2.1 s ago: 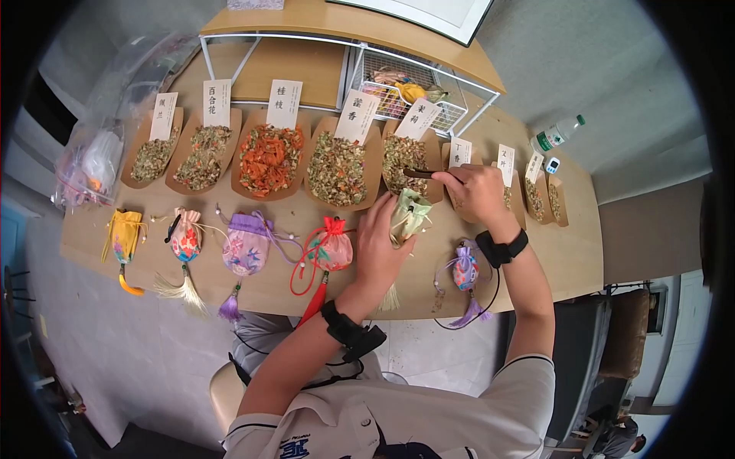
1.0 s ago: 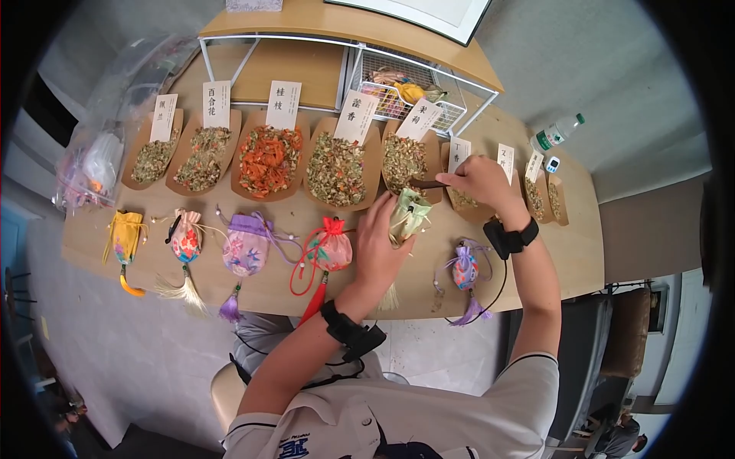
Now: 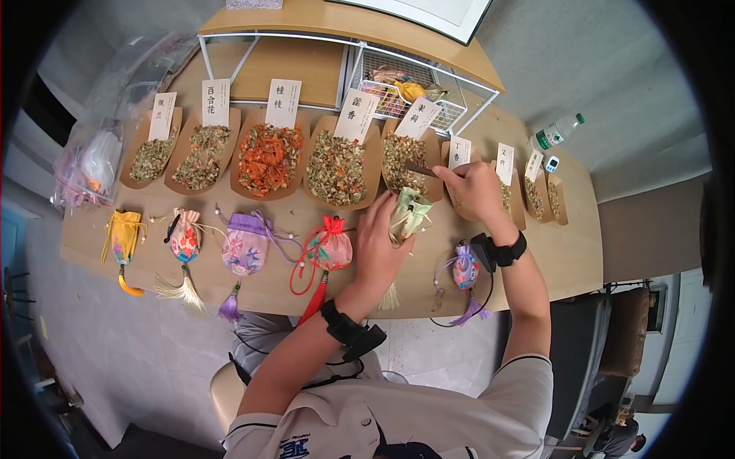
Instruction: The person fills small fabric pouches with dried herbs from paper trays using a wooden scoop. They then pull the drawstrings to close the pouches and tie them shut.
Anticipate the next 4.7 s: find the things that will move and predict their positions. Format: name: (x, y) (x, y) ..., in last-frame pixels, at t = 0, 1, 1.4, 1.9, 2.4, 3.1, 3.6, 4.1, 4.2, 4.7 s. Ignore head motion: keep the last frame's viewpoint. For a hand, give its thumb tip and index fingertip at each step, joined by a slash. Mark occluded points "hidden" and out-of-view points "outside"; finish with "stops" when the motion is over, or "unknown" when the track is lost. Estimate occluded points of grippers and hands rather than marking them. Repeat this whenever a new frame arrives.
dark wooden tongs (scoop): (433, 173) (425, 167) (425, 179) (431, 173) (444, 189) (427, 177) (427, 181) (446, 181) (447, 191) (447, 165)
right hand: (435, 172)/(456, 181) (425, 164)/(448, 166) (429, 183)/(444, 176) (435, 174)/(450, 174) (449, 192)/(463, 188) (428, 174)/(455, 182) (430, 179)/(453, 189) (451, 180)/(468, 188) (452, 191)/(469, 196) (450, 168)/(466, 167)

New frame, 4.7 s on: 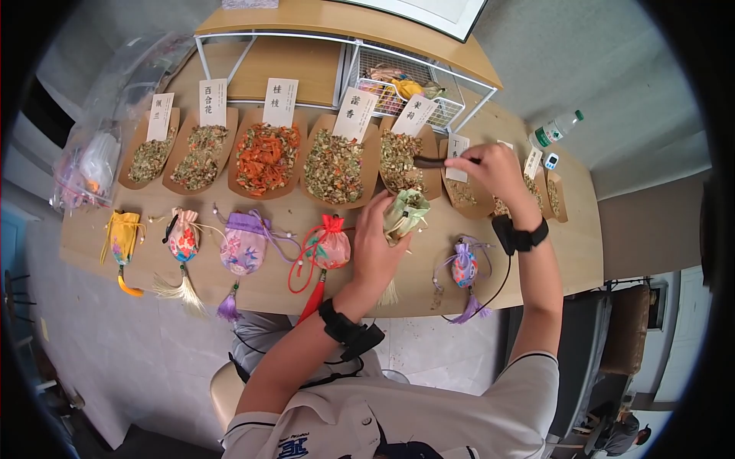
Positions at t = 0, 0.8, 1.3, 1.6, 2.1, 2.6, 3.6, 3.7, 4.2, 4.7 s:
dark wooden tongs (scoop): (444, 163) (422, 152) (422, 157) (431, 154) (444, 179) (426, 161) (436, 173) (437, 183) (445, 169) (420, 173)
right hand: (448, 166)/(464, 164) (423, 152)/(441, 151) (422, 163)/(445, 162) (433, 157)/(452, 163) (447, 182)/(461, 183) (426, 157)/(448, 162) (439, 171)/(456, 183) (441, 183)/(453, 190) (447, 165)/(470, 179) (420, 170)/(445, 182)

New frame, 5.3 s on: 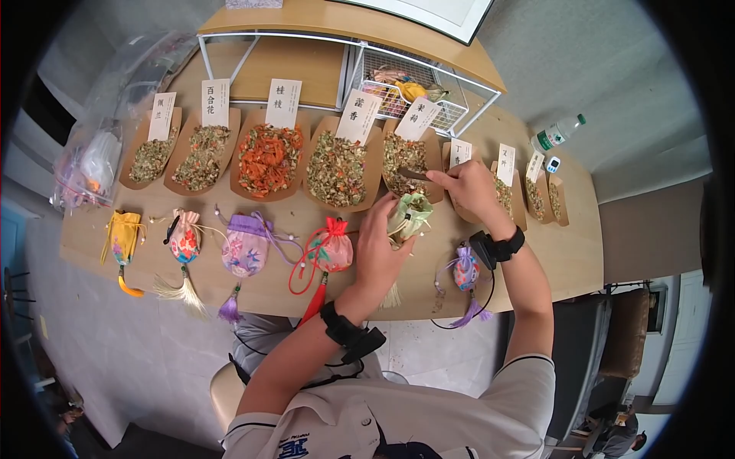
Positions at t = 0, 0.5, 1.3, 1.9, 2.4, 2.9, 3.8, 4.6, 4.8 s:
dark wooden tongs (scoop): (427, 177) (444, 202) (440, 206) (433, 186) (423, 188) (445, 183) (450, 187) (435, 177) (435, 178)
right hand: (430, 175)/(452, 188) (447, 201)/(465, 204) (444, 215)/(463, 198) (434, 180)/(457, 192) (425, 184)/(450, 196) (450, 182)/(470, 192) (452, 191)/(472, 193) (432, 184)/(459, 185) (433, 185)/(460, 185)

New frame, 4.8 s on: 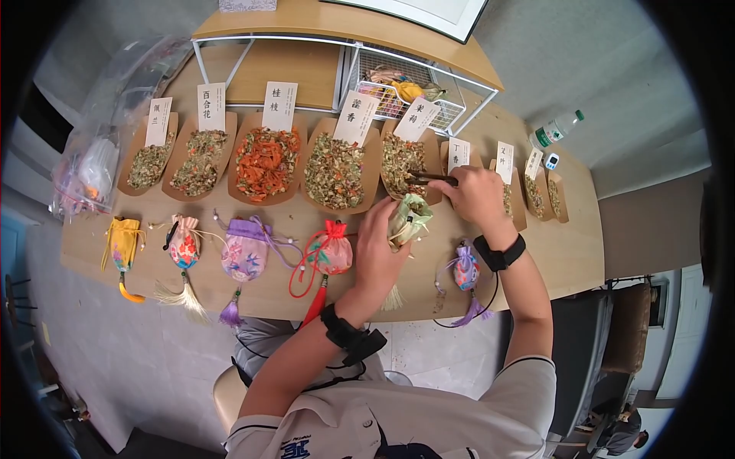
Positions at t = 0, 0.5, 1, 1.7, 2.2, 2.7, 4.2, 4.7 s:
dark wooden tongs (scoop): (434, 178) (428, 182) (440, 176) (428, 179) (426, 183) (444, 203) (432, 175) (445, 204)
right hand: (432, 186)/(459, 184) (427, 185)/(452, 189) (442, 180)/(465, 187) (427, 183)/(449, 181) (426, 187)/(449, 191) (449, 201)/(464, 206) (433, 177)/(454, 188) (448, 208)/(468, 208)

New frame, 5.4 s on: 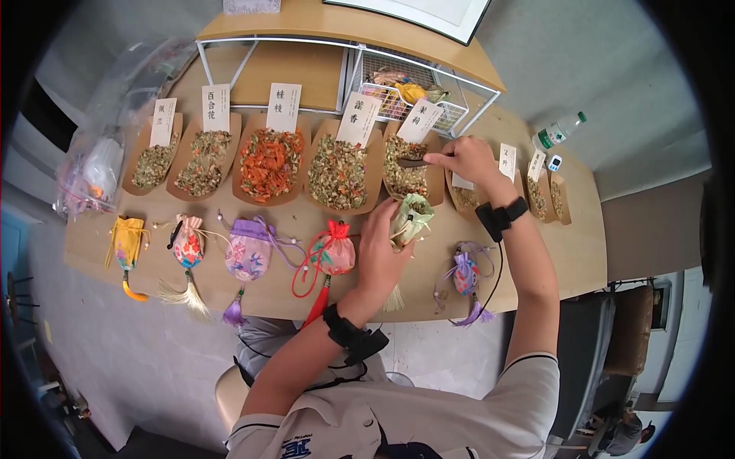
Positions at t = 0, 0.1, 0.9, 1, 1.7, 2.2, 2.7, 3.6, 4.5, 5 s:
dark wooden tongs (scoop): (426, 161) (426, 173) (431, 181) (434, 178) (451, 199) (438, 181) (426, 186) (446, 208) (453, 192) (446, 188)
right hand: (427, 160)/(448, 162) (427, 171)/(448, 170) (433, 184)/(457, 188) (435, 181)/(457, 187) (455, 202)/(471, 196) (438, 179)/(464, 182) (426, 185)/(450, 190) (449, 211)/(472, 208) (455, 197)/(480, 193) (447, 183)/(472, 190)

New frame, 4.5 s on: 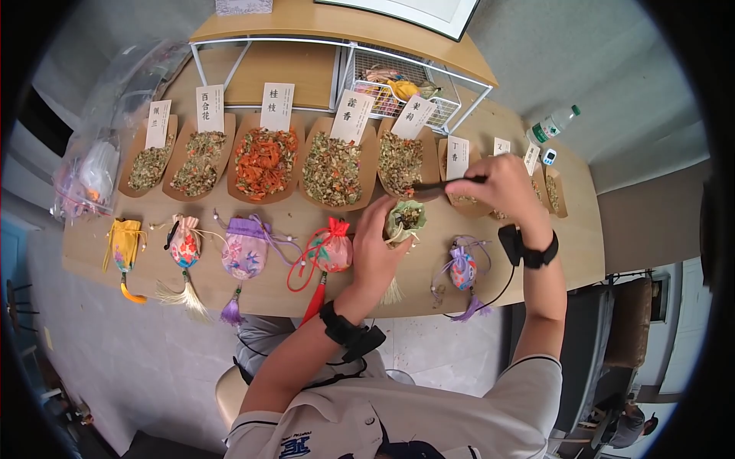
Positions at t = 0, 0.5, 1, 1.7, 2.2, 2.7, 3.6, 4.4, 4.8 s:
dark wooden tongs (scoop): (447, 186) (441, 183) (424, 183) (421, 184) (442, 191) (431, 206) (429, 157) (422, 182) (420, 186)
right hand: (449, 191)/(474, 186) (441, 178)/(466, 184) (424, 178)/(449, 190) (423, 184)/(446, 189) (446, 190)/(466, 195) (433, 216)/(466, 209) (429, 155)/(451, 159) (424, 187)/(445, 183) (421, 188)/(446, 187)

